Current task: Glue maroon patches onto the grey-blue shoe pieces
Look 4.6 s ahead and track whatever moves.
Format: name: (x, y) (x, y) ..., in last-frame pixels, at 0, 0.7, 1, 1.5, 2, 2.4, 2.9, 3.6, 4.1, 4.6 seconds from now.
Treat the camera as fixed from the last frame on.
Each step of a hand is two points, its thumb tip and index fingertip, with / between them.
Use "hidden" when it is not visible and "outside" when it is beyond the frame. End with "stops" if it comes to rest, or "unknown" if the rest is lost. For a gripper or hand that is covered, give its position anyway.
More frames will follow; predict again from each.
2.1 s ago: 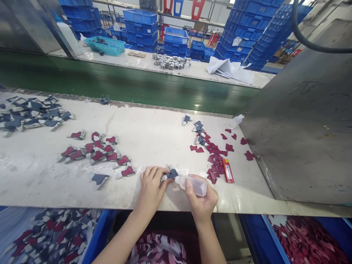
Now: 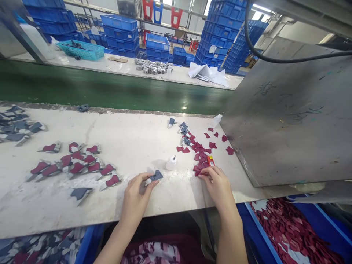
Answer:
grey-blue shoe piece: (156, 176) (155, 178) (155, 178) (156, 178) (157, 180) stops
maroon patch: (199, 173) (155, 182) (154, 181) (157, 179) (157, 184) (157, 184) (159, 183) (162, 182) (157, 182) (158, 180)
left hand: (155, 181)/(153, 177) (152, 185)/(151, 176) (153, 185)/(151, 176) (154, 183)/(153, 176) (154, 185)/(153, 178) (154, 187)/(154, 179) (154, 186)/(154, 180) (156, 186)/(156, 180) (159, 187)/(157, 181) (156, 183)/(155, 179)
right hand: (201, 172)/(199, 172) (159, 182)/(160, 179) (158, 182)/(160, 180) (157, 181)/(160, 180) (160, 183)/(157, 176) (160, 184)/(157, 177) (159, 183)/(157, 177) (160, 182)/(160, 178) (162, 180)/(159, 179) (176, 179)/(172, 170)

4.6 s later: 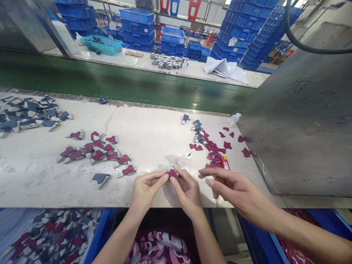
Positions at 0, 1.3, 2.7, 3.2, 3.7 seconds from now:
maroon patch: (173, 174) (174, 182) hidden hidden hidden
left hand: (169, 177)/(168, 172) (173, 182)/(166, 175) (159, 171)/(161, 169) stops
right hand: (190, 174)/(186, 166) (183, 179)/(169, 177) (177, 186)/(172, 169) unknown

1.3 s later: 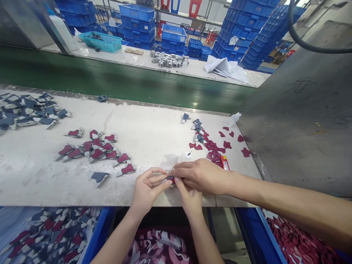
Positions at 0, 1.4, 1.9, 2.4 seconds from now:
left hand: (172, 181)/(165, 174) (159, 170)/(160, 168) stops
right hand: (182, 178)/(168, 176) (176, 185)/(171, 169) unknown

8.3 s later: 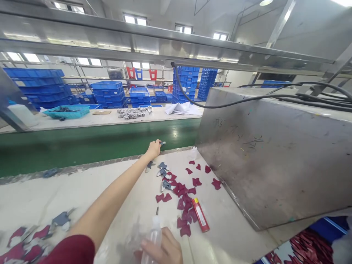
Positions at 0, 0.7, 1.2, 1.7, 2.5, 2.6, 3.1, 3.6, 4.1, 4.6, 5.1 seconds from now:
translucent glue bottle: hidden outside outside (165, 262) (168, 262) (169, 263) outside outside outside outside (154, 237)
grey-blue shoe piece: (162, 143) (137, 256) (138, 254) (138, 253) (137, 252) (138, 253) (138, 253) (137, 253) (137, 254) (137, 254) (132, 251)
left hand: (165, 146)/(163, 143) (130, 263)/(137, 252) (133, 262)/(137, 249) (133, 260)/(138, 249) (133, 259)/(137, 249) (133, 259)/(137, 249) (132, 260)/(138, 249) (128, 261)/(137, 249) (132, 262)/(137, 250) (135, 262)/(137, 249) (130, 258)/(133, 248)

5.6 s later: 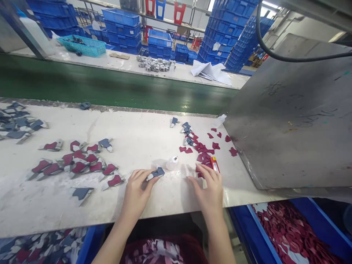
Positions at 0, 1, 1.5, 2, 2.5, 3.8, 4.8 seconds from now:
grey-blue shoe piece: (157, 172) (163, 183) (162, 182) (162, 183) (163, 184) (163, 185) (167, 185)
maroon patch: hidden (179, 194) (162, 186) (164, 184) (164, 188) (164, 189) (167, 188)
left hand: (157, 176)/(157, 172) (161, 189)/(162, 178) (161, 190)/(161, 176) (160, 188)/(162, 179) (161, 190)/(163, 181) (162, 191)/(163, 182) (160, 193)/(166, 184)
right hand: (189, 174)/(195, 164) (182, 196)/(180, 191) (166, 187)/(166, 186) (165, 189)/(165, 185) (167, 188)/(168, 182) (165, 187)/(166, 181) (166, 187)/(166, 185)

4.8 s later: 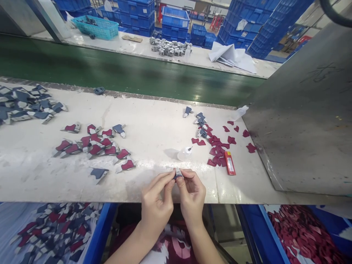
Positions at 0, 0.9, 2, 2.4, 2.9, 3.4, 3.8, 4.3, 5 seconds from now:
translucent glue bottle: (184, 154) (184, 154) (184, 154) (184, 154) (194, 165) (210, 183) (204, 180) (193, 179) (193, 178)
grey-blue shoe piece: (178, 175) (176, 174) (175, 175) (147, 159) (144, 156) (141, 154) stops
maroon patch: (178, 177) (174, 177) (175, 178) (147, 159) (144, 156) (140, 154) stops
grey-blue shoe piece: (188, 111) (188, 111) (188, 111) (188, 111) (188, 110) (184, 134) (167, 170) stops
left hand: (172, 181)/(177, 173) (175, 181)/(175, 170) (173, 178)/(175, 171) (144, 156)/(147, 157) (188, 115)/(182, 106) (181, 132)/(180, 131) (164, 171)/(168, 168) stops
right hand: (178, 176)/(178, 174) (179, 173)/(178, 172) (180, 173)/(176, 174) (185, 169)/(183, 162) (183, 165)/(191, 154) (194, 177)/(208, 171) (195, 177)/(199, 170) (184, 176)/(187, 172) (186, 174)/(187, 171)

